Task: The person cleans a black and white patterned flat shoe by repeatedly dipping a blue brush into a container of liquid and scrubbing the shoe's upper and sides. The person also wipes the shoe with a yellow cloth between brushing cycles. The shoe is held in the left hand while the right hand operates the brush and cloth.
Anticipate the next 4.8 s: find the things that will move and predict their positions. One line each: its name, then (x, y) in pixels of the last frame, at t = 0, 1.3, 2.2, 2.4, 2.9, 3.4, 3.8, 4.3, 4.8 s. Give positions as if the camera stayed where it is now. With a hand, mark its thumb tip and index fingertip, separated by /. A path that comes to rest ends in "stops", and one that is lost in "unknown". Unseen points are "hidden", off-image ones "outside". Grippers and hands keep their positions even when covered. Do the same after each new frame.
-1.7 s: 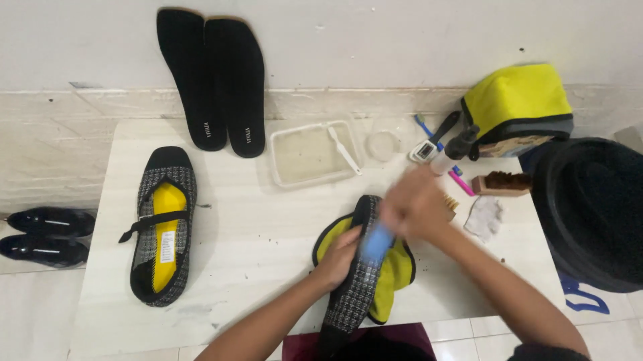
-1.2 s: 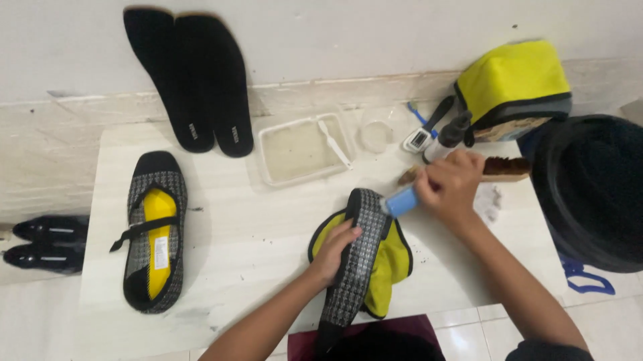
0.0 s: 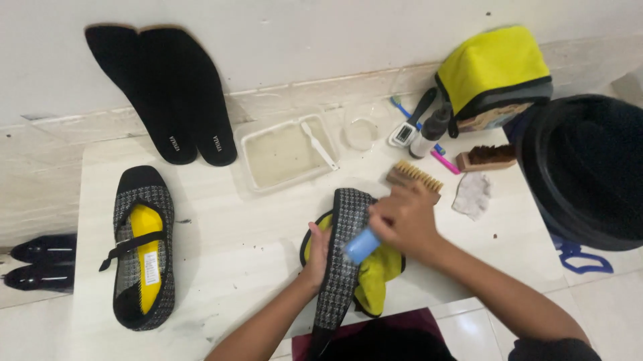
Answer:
blue brush with red handle: (383, 229) (364, 211) (310, 136) (309, 135) (375, 198) (360, 266) (367, 273) (371, 205) (373, 231)
left hand: (312, 225)/(360, 219) (324, 230)/(359, 223) (334, 222)/(342, 232) (337, 221)/(345, 233) (340, 220)/(346, 236) (337, 221)/(348, 234) (336, 221)/(349, 239) (332, 219)/(346, 227) (337, 215)/(343, 249)
right hand: (374, 200)/(385, 210) (353, 189)/(369, 194) (297, 149)/(301, 131) (296, 147)/(302, 129) (348, 187)/(374, 188) (343, 248)/(356, 247) (350, 263)/(363, 259) (351, 194)/(368, 198) (351, 221)/(366, 225)

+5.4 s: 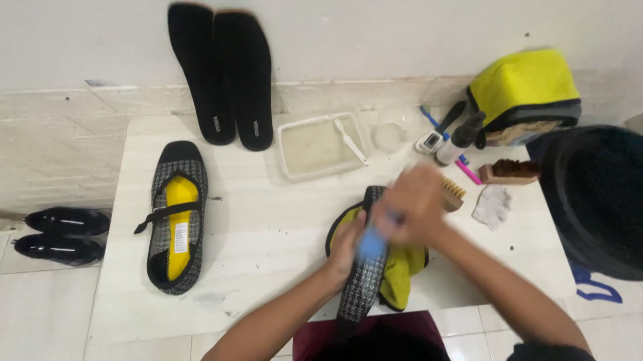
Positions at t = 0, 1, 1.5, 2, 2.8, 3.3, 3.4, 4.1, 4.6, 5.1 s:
black and white patterned flat shoe: (364, 267) (369, 262) (367, 258) (363, 260) (360, 252) (360, 255) (357, 255) (362, 254) (380, 262) (377, 276)
blue brush with red handle: (388, 221) (415, 196) (410, 202) (409, 196) (391, 259) (398, 230) (397, 239) (397, 258) (425, 265) (431, 217)
left hand: (371, 204)/(369, 240) (374, 209)/(394, 219) (364, 205)/(378, 212) (361, 204)/(372, 222) (358, 203)/(374, 215) (363, 206)/(379, 212) (362, 206)/(379, 212) (359, 205)/(369, 217) (356, 271)/(360, 276) (368, 288)/(361, 312)
right hand: (371, 207)/(385, 211) (399, 177)/(411, 189) (397, 184)/(408, 191) (389, 196)/(398, 200) (382, 242)/(388, 246) (393, 211)/(402, 221) (389, 223)/(395, 230) (376, 253)/(382, 261) (408, 250)/(415, 260) (416, 200)/(420, 197)

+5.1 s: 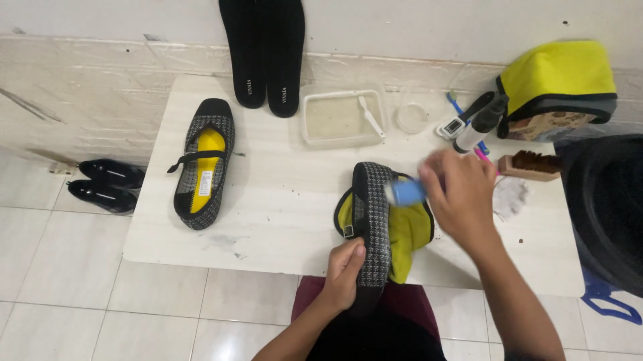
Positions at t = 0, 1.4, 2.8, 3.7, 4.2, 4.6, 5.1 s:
black and white patterned flat shoe: (373, 237) (372, 231) (373, 231) (377, 228) (376, 228) (377, 227) (381, 217)
blue brush with red handle: (432, 188) (441, 101) (395, 208) (399, 277) (410, 250) (397, 271) (393, 260)
left hand: (362, 245)/(353, 267) (363, 247)/(360, 265) (345, 255)/(386, 237) (376, 239)/(369, 260) (376, 238)/(361, 259) (377, 238)/(365, 262) (347, 249)/(394, 253)
right hand: (419, 168)/(425, 170) (410, 103)/(435, 95) (369, 234)/(386, 209) (390, 261)/(400, 269) (395, 235)/(401, 246) (378, 257)/(393, 266) (384, 243)/(388, 255)

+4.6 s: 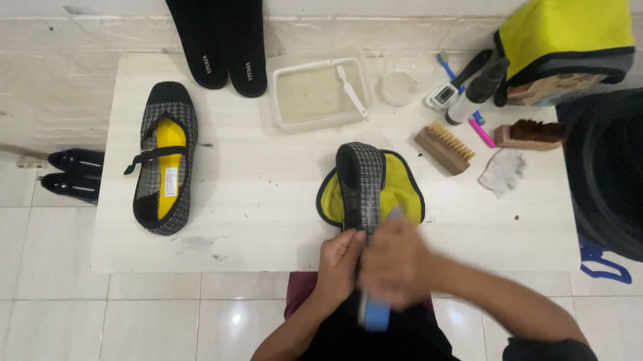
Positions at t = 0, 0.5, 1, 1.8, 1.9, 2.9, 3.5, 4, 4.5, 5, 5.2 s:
black and white patterned flat shoe: (362, 221) (365, 212) (360, 224) (361, 216) (362, 213) (360, 232) (360, 232) (337, 234) (280, 230) (295, 244) (303, 248)
blue brush with red handle: (383, 276) (376, 262) (384, 219) (377, 263) (377, 256) (389, 185) (358, 233) (446, 179) (446, 212) (429, 238) (429, 238)
yellow cloth with black trim: (392, 196) (392, 196) (392, 196) (392, 196) (392, 196) (392, 196) (392, 196) (392, 196) (392, 196) (360, 216) (358, 220)
left hand: (361, 233)/(351, 259) (327, 255)/(381, 247) (320, 259)/(377, 240) (320, 261)/(354, 220) (319, 259)/(353, 220) (328, 240)/(365, 239) (328, 245)/(367, 248) (285, 246)/(339, 240) (226, 248)/(282, 223) (241, 247)/(294, 238) (252, 248)/(304, 242)
right hand: (362, 262)/(379, 269) (367, 246)/(372, 256) (370, 210)/(380, 217) (361, 249)/(370, 248) (361, 247)/(371, 245) (377, 182)/(385, 180) (347, 214)/(353, 221) (431, 168)/(443, 166) (437, 211)/(439, 209) (377, 212)/(374, 202) (385, 208)/(385, 187)

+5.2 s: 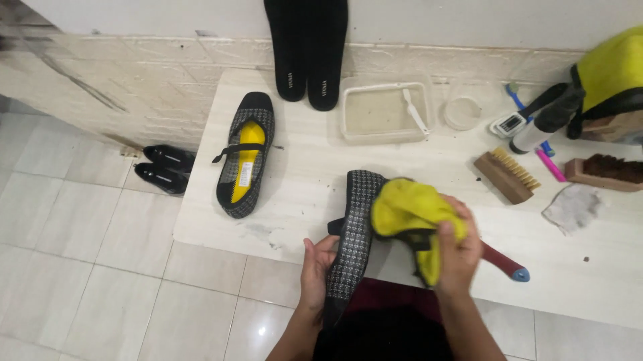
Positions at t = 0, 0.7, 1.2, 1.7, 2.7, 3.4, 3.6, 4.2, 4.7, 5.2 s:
black and white patterned flat shoe: (353, 247) (345, 250) (344, 250) (347, 264) (355, 247) (359, 250) (356, 256) (349, 248) (331, 255) (357, 266)
yellow cloth with black trim: (415, 216) (368, 198) (438, 221) (373, 211) (339, 233) (355, 228) (383, 227) (355, 292) (389, 258) (399, 229)
left hand: (308, 238)/(354, 242) (302, 232)/(345, 234) (285, 242)/(341, 242) (294, 251)/(355, 248) (283, 250)/(328, 234) (308, 280)/(331, 244) (312, 286)/(333, 249) (299, 283)/(327, 250) (262, 341)/(306, 291) outside/(333, 311)
right hand: (439, 218)/(440, 199) (374, 242)/(373, 211) (458, 219)/(447, 206) (397, 230)/(379, 211) (339, 282)/(325, 255) (334, 259)/(344, 264) (439, 205)/(402, 211) (373, 328)/(348, 322) (411, 236)/(420, 210) (370, 296)/(400, 226)

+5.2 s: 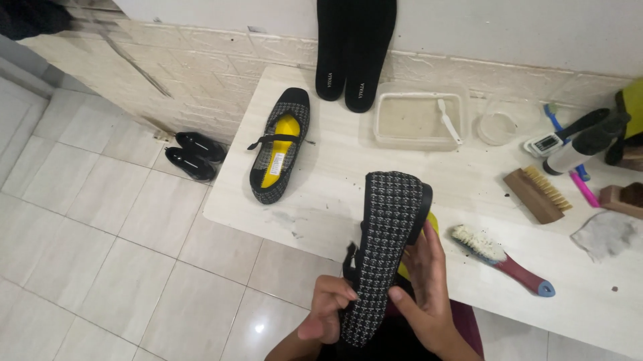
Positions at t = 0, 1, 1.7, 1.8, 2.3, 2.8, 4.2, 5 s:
black and white patterned flat shoe: (382, 256) (389, 264) (400, 268) (402, 267) (401, 267) (391, 264) (390, 273) (396, 281)
blue brush with red handle: (501, 261) (501, 261) (517, 245) (541, 218) (543, 117) (552, 105) (427, 205) (413, 202)
left hand: (297, 333)/(354, 295) (401, 246)/(405, 229) (394, 243)/(412, 224) (393, 249)/(409, 226) (373, 257)/(398, 234) (360, 244)/(396, 238) (346, 273)/(396, 255) (355, 280)/(397, 259)
right hand: (392, 285)/(428, 223) (395, 276)/(420, 226) (527, 255)/(521, 244) (555, 231)/(543, 223) (525, 117)/(541, 118) (542, 99)/(557, 104) (418, 185)/(434, 200) (402, 192)/(417, 202)

